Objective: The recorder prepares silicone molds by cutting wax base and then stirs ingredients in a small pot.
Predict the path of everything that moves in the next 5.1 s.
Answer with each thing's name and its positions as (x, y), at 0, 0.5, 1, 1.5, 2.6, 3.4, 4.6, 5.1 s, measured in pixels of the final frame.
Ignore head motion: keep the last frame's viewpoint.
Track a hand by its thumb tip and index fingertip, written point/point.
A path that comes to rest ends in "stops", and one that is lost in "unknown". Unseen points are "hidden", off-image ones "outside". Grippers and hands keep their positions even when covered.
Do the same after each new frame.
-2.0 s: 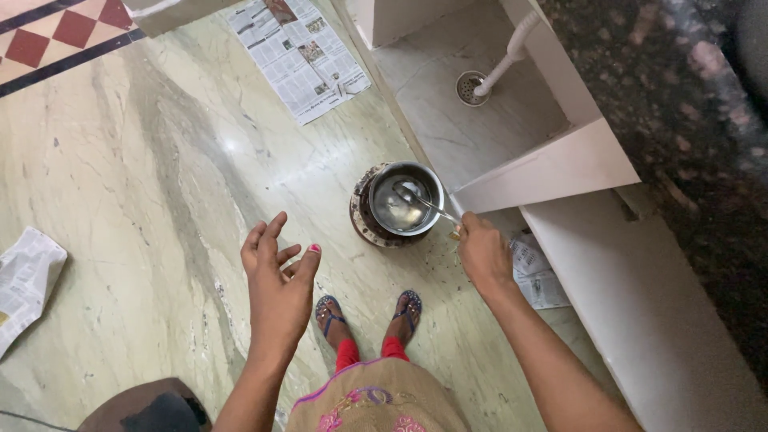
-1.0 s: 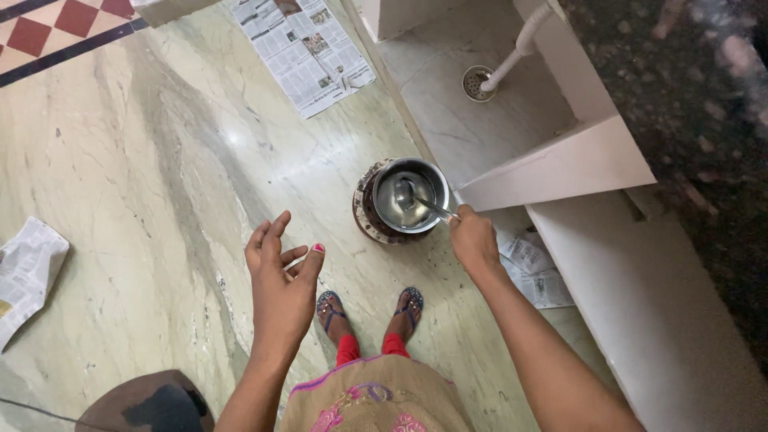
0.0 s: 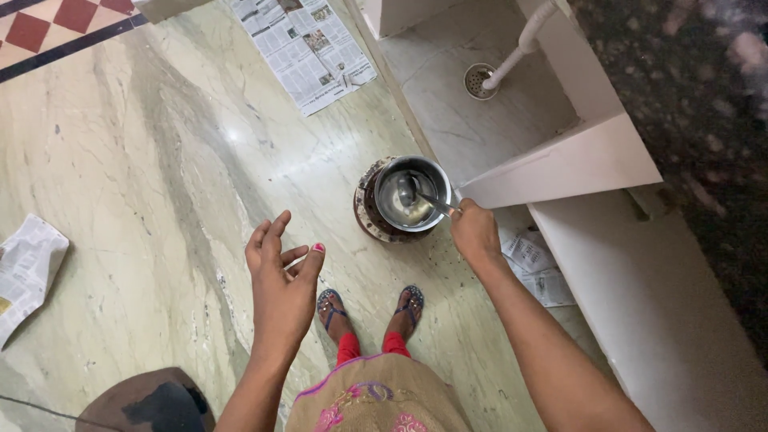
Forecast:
right hand: (451, 209)/(460, 212) (457, 207)/(462, 212) (453, 208)/(459, 208) (458, 208)/(464, 213) (464, 214)/(472, 217) (462, 212)/(470, 215) (459, 192)/(455, 189) (457, 191)/(454, 188)

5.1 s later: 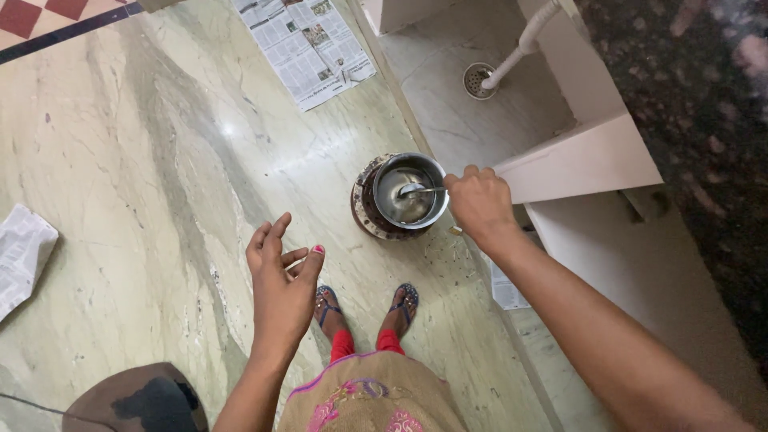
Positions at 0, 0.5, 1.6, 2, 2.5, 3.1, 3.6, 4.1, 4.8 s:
right hand: (458, 190)/(455, 187) (454, 189)/(453, 187) (453, 190)/(458, 191) (455, 196)/(461, 197) (449, 197)/(456, 198) (445, 201)/(450, 202) stops

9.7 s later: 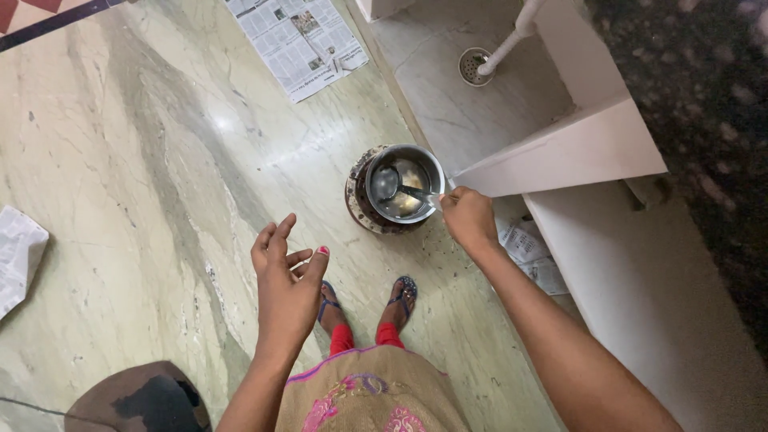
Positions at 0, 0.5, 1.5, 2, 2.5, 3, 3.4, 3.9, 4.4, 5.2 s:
steel ladle: (408, 191) (405, 195) (411, 206) (415, 200) (413, 206) (415, 205) (415, 202) (416, 202) (420, 200) (414, 202)
right hand: (442, 194)/(447, 200) (438, 199)/(441, 208) (429, 229)/(446, 226) (431, 226)/(450, 229) (431, 230)/(448, 230) (431, 228)/(448, 230) (432, 227)/(449, 232) (432, 227)/(449, 230) (435, 222)/(450, 227) (431, 227)/(446, 231)

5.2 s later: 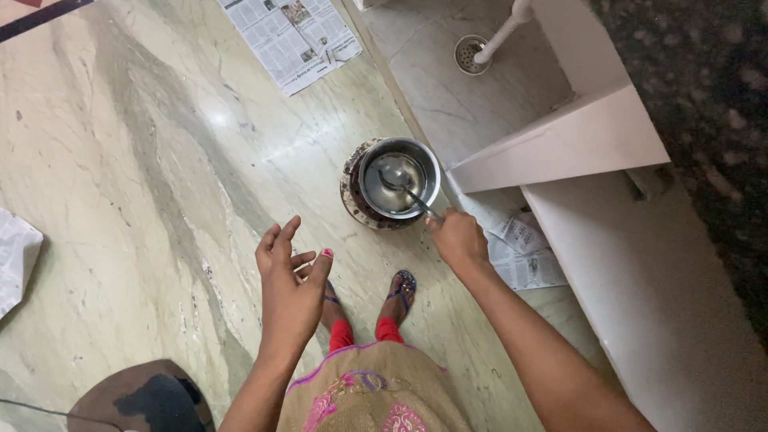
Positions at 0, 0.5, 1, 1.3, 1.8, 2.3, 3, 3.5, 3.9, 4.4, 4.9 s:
steel ladle: (412, 194) (409, 200) (411, 194) (412, 195) (411, 195) (410, 200) (396, 198) (410, 198) (418, 199) (403, 195) (415, 194)
right hand: (429, 220)/(445, 223) (427, 225)/(443, 225) (429, 221)/(445, 222) (430, 222)/(446, 224) (429, 223)/(445, 225) (425, 224)/(440, 231) (400, 221)/(416, 228) (422, 225)/(442, 223) (438, 214)/(456, 218) (415, 216)/(427, 238) (423, 216)/(434, 232)

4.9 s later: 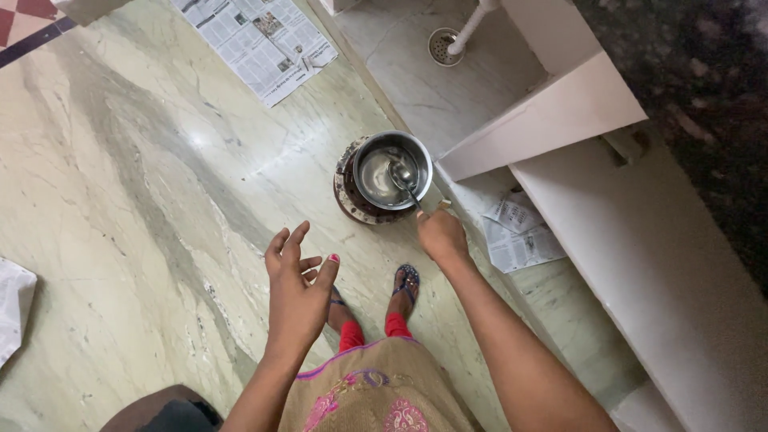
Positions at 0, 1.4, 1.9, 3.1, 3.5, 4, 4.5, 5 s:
steel ladle: (409, 192) (401, 192) (401, 191) (412, 191) (415, 190) (418, 186) (422, 187) (425, 183)
right hand: (419, 212)/(431, 227) (412, 216)/(423, 224) (410, 219)/(421, 225) (423, 214)/(435, 223) (427, 212)/(437, 216) (433, 209)/(441, 218) (436, 203)/(444, 218) (441, 198)/(449, 219)

